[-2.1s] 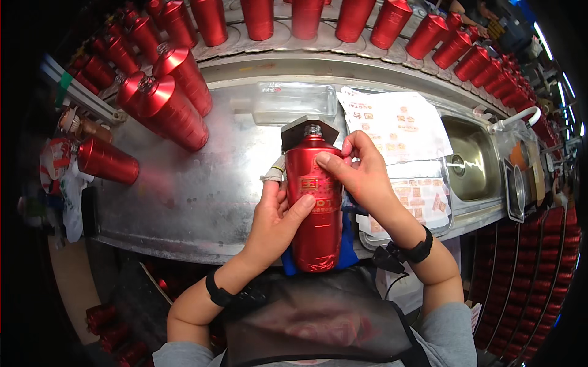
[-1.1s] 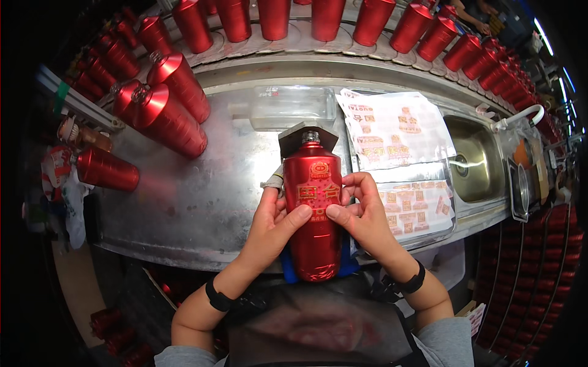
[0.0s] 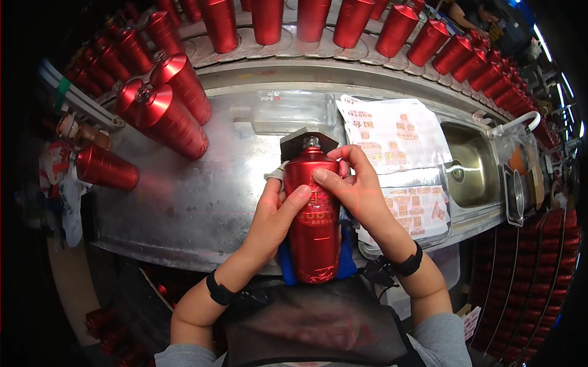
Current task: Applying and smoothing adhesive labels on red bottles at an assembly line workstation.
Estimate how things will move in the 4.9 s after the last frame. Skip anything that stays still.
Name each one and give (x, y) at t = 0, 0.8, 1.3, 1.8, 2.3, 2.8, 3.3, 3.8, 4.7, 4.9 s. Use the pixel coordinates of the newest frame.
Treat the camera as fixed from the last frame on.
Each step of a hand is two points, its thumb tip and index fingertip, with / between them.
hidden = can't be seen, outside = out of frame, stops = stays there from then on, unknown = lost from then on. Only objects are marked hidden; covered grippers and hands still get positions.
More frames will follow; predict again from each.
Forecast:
left hand: (305, 187)/(301, 166) (306, 208)/(291, 170) (303, 193)/(286, 162) (298, 187)/(285, 159) (302, 175)/(293, 155) (301, 173)/(294, 153) (303, 201)/(291, 168) (298, 198)/(291, 168) (304, 186)/(296, 166) (304, 187)/(296, 166)
right hand: (316, 174)/(330, 160) (316, 198)/(334, 164) (313, 184)/(330, 166) (311, 181)/(331, 165) (315, 181)/(330, 165) (316, 175)/(328, 163) (321, 199)/(332, 160) (315, 201)/(330, 158) (314, 192)/(329, 160) (317, 190)/(330, 158)

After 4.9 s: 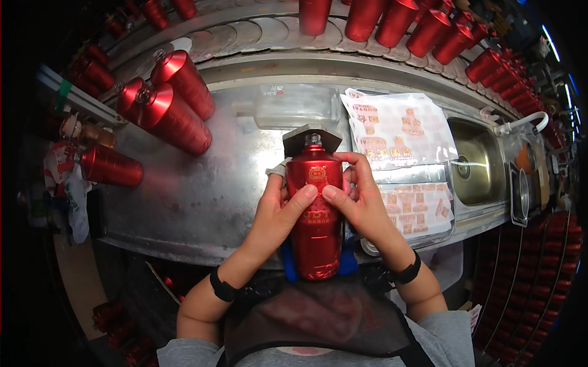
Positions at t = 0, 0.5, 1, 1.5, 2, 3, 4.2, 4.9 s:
red bottle with gold lettering: (315, 211) (316, 209) (316, 208) (316, 209) (317, 209) (313, 209) (298, 204) (305, 201)
dark blue scraper: hidden hidden hidden hidden hidden (352, 154) (295, 243) (317, 218)
left hand: (310, 188)/(302, 165) (309, 217)/(292, 173) (320, 214)/(299, 171) (310, 210)/(297, 171) (306, 207)/(297, 171) (318, 215)/(305, 179) (275, 189)/(291, 181) (280, 192)/(291, 170)
right hand: (324, 191)/(337, 157) (329, 218)/(340, 174) (332, 210)/(340, 173) (339, 192)/(340, 174) (328, 218)/(338, 186) (341, 153)/(354, 139) (306, 246)/(288, 237) (319, 241)/(311, 229)

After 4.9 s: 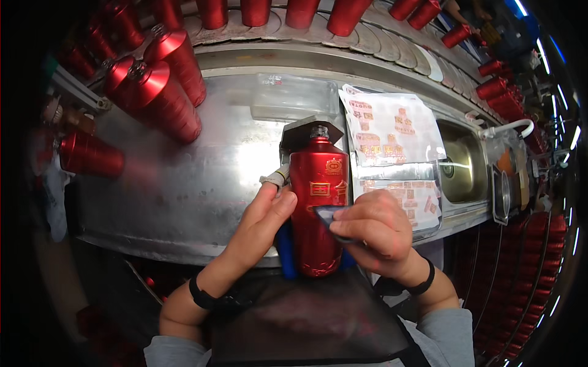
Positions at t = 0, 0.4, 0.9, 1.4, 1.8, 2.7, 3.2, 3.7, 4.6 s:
red bottle with gold lettering: (319, 204) (322, 204) (324, 208) (333, 208) (331, 210) (327, 210) (324, 212) stops
dark blue scraper: (334, 223) (373, 214) (371, 204) (373, 197) (365, 209) (368, 214) (371, 213) (351, 232) (355, 197)
left hand: (292, 193)/(295, 167) (316, 208)/(304, 176) (314, 208)/(301, 173) (323, 215)/(312, 172) (337, 222)/(338, 199) (334, 240)/(334, 216) (287, 231)/(287, 202) (320, 222)/(322, 192) (308, 184)/(315, 159)
right hand: (335, 245)/(332, 235) (366, 207)/(380, 199) (371, 190)/(382, 187) (370, 184)/(381, 182) (367, 198)/(378, 192) (370, 204)/(382, 196) (360, 214)/(371, 206) (354, 247)/(353, 239) (351, 191)/(360, 180)

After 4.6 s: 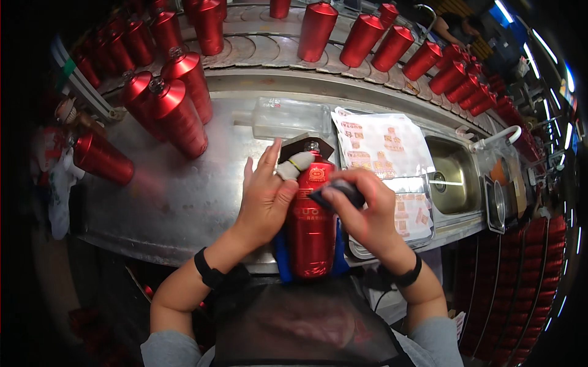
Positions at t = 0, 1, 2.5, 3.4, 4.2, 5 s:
dark blue scraper: (336, 195) (378, 213) hidden hidden hidden hidden
left hand: (296, 186)/(303, 167) (297, 216)/(288, 185) (316, 251)/(289, 191) (309, 252)/(286, 195) (308, 245)/(287, 193) (317, 245)/(295, 198)
right hand: (332, 189)/(340, 179) (387, 207)/(387, 198) (322, 240)/(332, 235) (319, 255)/(338, 238) (320, 247)/(340, 232) (317, 245)/(339, 233)

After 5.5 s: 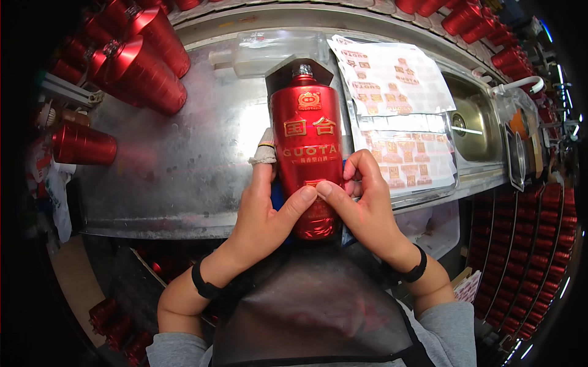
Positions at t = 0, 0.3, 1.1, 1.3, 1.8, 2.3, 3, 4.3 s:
left hand: (314, 188)/(287, 140) (322, 186)/(293, 142) (323, 176)/(294, 140) (319, 175)/(292, 137) (319, 204)/(281, 126) (320, 199)/(282, 123) (317, 186)/(285, 126) (310, 210)/(279, 135)
right hand: (318, 188)/(347, 177) (323, 206)/(349, 181) (319, 208)/(347, 180) (321, 204)/(347, 179) (321, 201)/(348, 179) (319, 190)/(349, 180) (323, 197)/(351, 180) (337, 198)/(351, 187)

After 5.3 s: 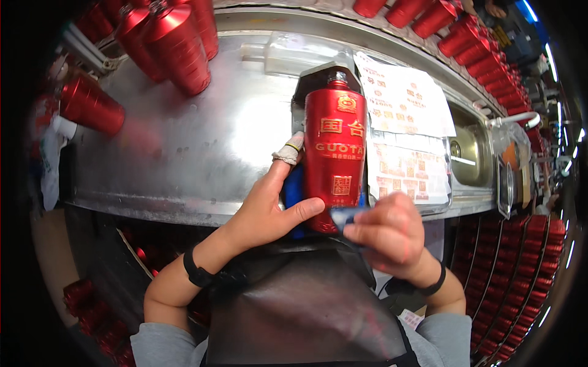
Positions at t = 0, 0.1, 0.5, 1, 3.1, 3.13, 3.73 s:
dark blue scraper: (349, 221) (354, 234) (334, 212) (392, 188) (385, 203) (375, 209) (398, 219)
left hand: (323, 203)/(302, 136) (320, 195)/(301, 136) (312, 187)/(301, 138) (321, 199)/(298, 137) (307, 231)/(314, 194) (307, 229)/(316, 193) (343, 76)/(348, 91)
right hand: (362, 230)/(355, 219) (361, 239)/(354, 228) (332, 242)/(326, 231) (378, 191)/(389, 187) (368, 202)/(377, 197) (369, 199)/(378, 195) (393, 201)/(391, 192)

